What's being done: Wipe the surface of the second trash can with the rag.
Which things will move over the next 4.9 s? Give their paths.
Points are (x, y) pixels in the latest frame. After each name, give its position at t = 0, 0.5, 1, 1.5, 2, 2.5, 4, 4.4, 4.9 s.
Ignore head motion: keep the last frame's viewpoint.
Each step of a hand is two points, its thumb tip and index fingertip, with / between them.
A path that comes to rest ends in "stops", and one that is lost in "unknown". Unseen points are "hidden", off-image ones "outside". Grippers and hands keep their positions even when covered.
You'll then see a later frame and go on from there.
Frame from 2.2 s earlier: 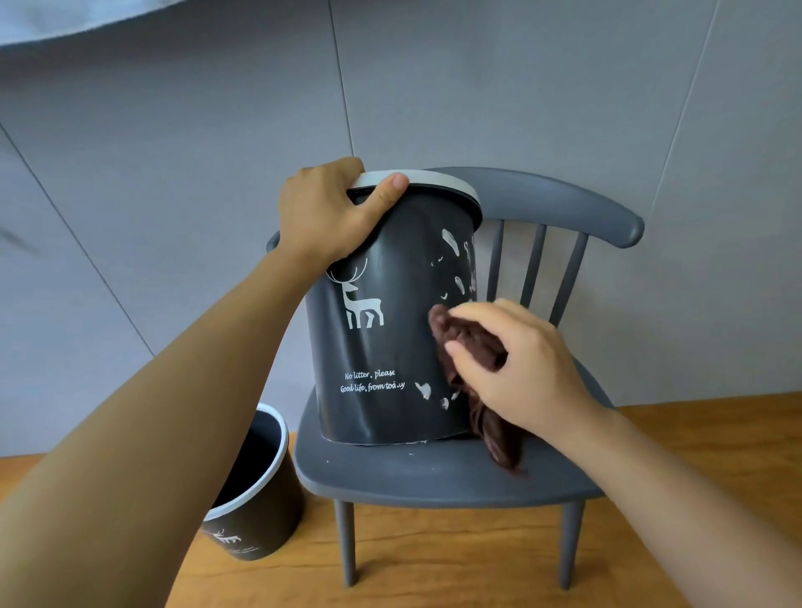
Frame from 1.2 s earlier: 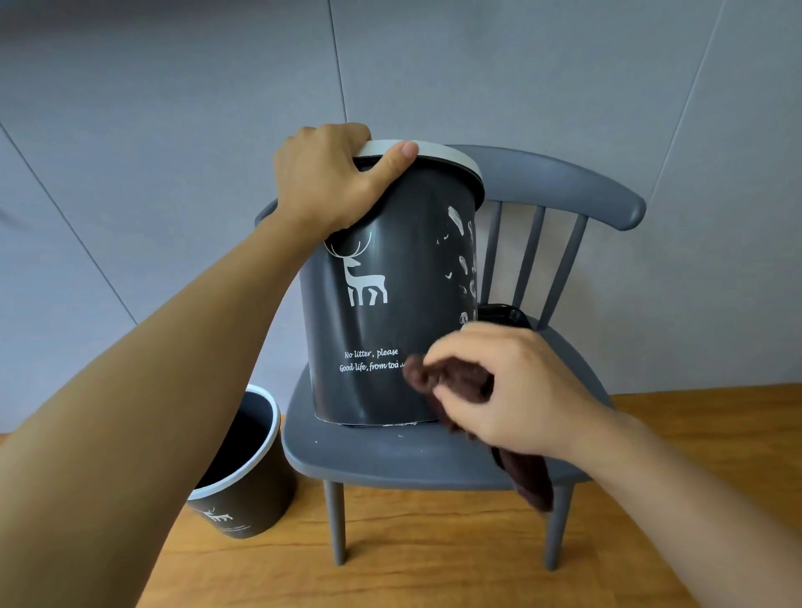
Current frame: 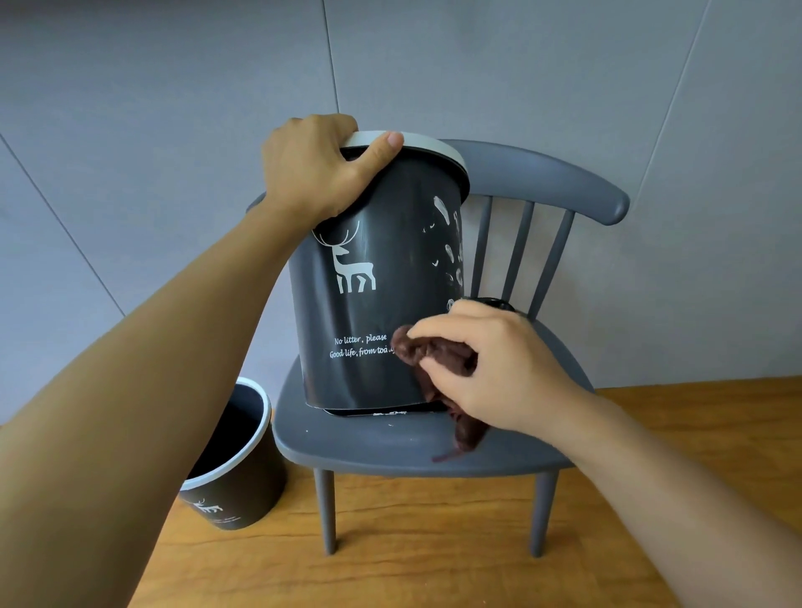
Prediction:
black trash can with deer print: (376, 276) (375, 279) (373, 282) (375, 291) (380, 297) (371, 298) stops
dark brown rag: (445, 374) (473, 393) (509, 393) (519, 338) (514, 318) (454, 254) (439, 245) (439, 255) (409, 298)
left hand: (391, 133)/(323, 156) (382, 133)/(319, 159) (370, 134)/(347, 160) (371, 137)/(381, 140) (424, 140)/(369, 157) (407, 133)/(358, 161) (415, 133)/(364, 160) (421, 134)/(366, 164) (404, 131)/(351, 161)
right hand: (431, 359)/(404, 339) (450, 370)/(430, 345) (488, 360)/(470, 340) (506, 283)/(501, 264) (505, 250)/(499, 236) (454, 214)/(462, 182) (417, 255)/(426, 191) (430, 250)/(415, 217) (403, 301)/(383, 275)

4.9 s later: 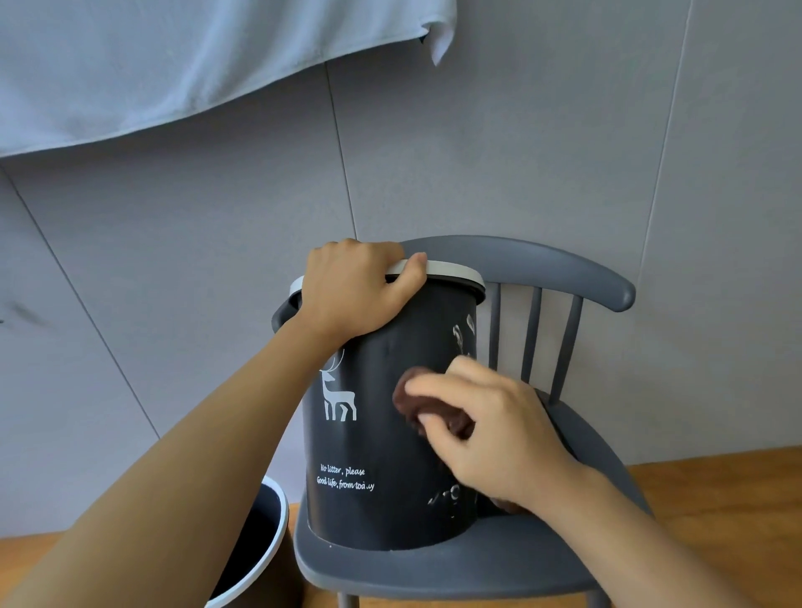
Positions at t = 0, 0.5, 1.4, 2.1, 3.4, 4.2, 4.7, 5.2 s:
black trash can with deer print: (391, 409) (385, 402) (388, 395) (410, 386) (420, 413) (435, 458) (439, 481) (447, 484)
dark brown rag: (434, 410) (449, 451) (459, 442) (475, 448) (570, 451) (518, 494) outside (541, 586)
left hand: (417, 254)/(370, 280) (404, 253)/(357, 277) (428, 268)/(355, 277) (422, 257)/(359, 278) (424, 256)/(344, 288) (444, 293)/(369, 322) (446, 307)/(361, 334) (471, 306)/(380, 332)
right hand: (427, 413)/(406, 388) (445, 450)/(407, 443) (451, 433)/(425, 417) (472, 444)/(439, 432) (558, 396)/(539, 369) (507, 495)/(490, 441) outside/(487, 601) (531, 582)/(506, 540)

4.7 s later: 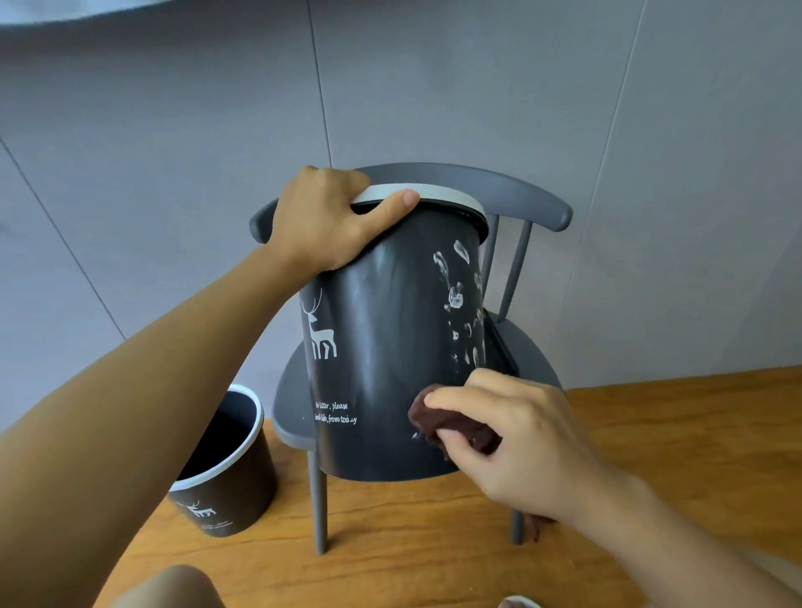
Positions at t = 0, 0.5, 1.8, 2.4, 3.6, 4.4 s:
dark brown rag: (451, 424) (462, 391) (466, 462) (478, 396) (470, 425) (517, 295)
left hand: (407, 191)/(333, 213) (427, 189)/(350, 211) (414, 187)/(337, 210) (410, 185)/(338, 211) (431, 185)/(376, 202) (423, 187)/(363, 208)
right hand: (447, 426)/(422, 400) (455, 390)/(439, 361) (459, 458)/(428, 444) (472, 390)/(452, 364) (459, 426)/(434, 395) (490, 266)/(499, 239)

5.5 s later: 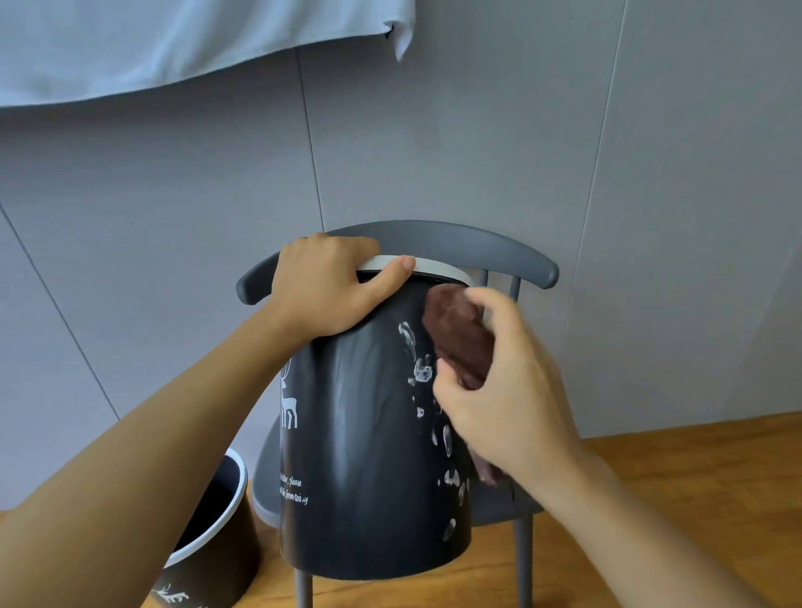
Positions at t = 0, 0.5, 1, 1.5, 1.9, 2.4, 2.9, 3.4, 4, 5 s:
black trash can with deer print: (373, 420) (371, 419) (373, 419) (370, 419) (371, 420) (367, 417) (367, 419) (361, 410) (362, 412) (357, 396)
dark brown rag: (461, 345) (454, 362) (456, 354) (437, 351) (440, 358) (428, 360) (426, 374) (439, 439) (420, 419) (478, 577)
left hand: (402, 256)/(339, 275) (395, 254)/(335, 278) (402, 256)/(340, 276) (397, 255)/(339, 277) (404, 256)/(342, 276) (389, 254)/(330, 278) (389, 254)/(327, 279) (375, 253)/(318, 277) (377, 253)/(317, 279) (363, 248)/(308, 275)
right hand: (439, 362)/(456, 299) (441, 327)/(444, 297) (447, 322)/(426, 291) (411, 333)/(397, 303) (416, 322)/(402, 307) (399, 337)/(385, 306) (420, 342)/(388, 314) (424, 405)/(394, 379) (405, 385)/(377, 362) (452, 524)/(416, 514)

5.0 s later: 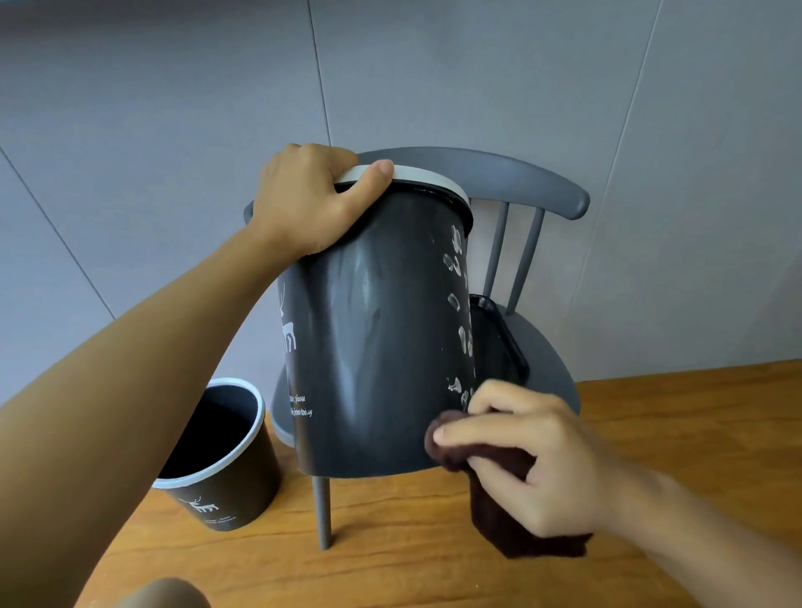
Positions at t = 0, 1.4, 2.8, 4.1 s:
black trash can with deer print: (376, 322) (381, 338) (369, 325) (362, 318)
dark brown rag: (499, 489) (523, 424) (479, 502) (509, 446)
left hand: (382, 161)/(323, 193) (363, 169)/(337, 198) (379, 167)/(322, 195) (375, 157)/(342, 171)
right hand: (473, 443)/(438, 432) (509, 376)/(490, 338) (457, 463)/(428, 438) (493, 389)/(474, 357)

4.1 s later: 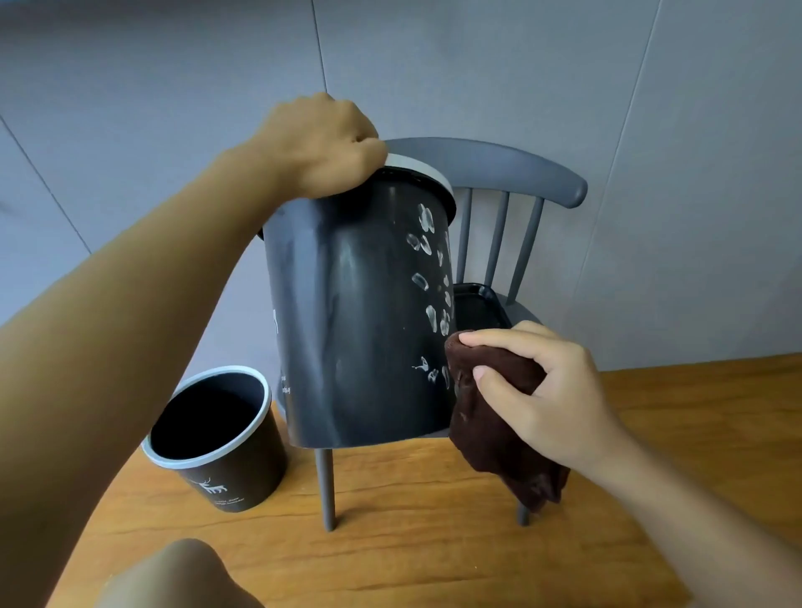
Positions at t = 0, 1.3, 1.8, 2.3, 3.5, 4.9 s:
black trash can with deer print: (361, 301) (385, 326) stops
dark brown rag: (499, 420) (466, 251) (439, 251) (439, 266) (450, 253) (483, 259)
left hand: (372, 145)/(341, 159) (411, 161)/(336, 180) (394, 158)/(331, 182) (400, 153)/(343, 179) (388, 155)/(331, 180) (396, 162)/(332, 184)
right hand: (485, 367)/(466, 336) (438, 251)/(457, 200) (423, 253)/(417, 213) (418, 272)/(408, 248) (425, 257)/(424, 230) (456, 235)/(445, 223)

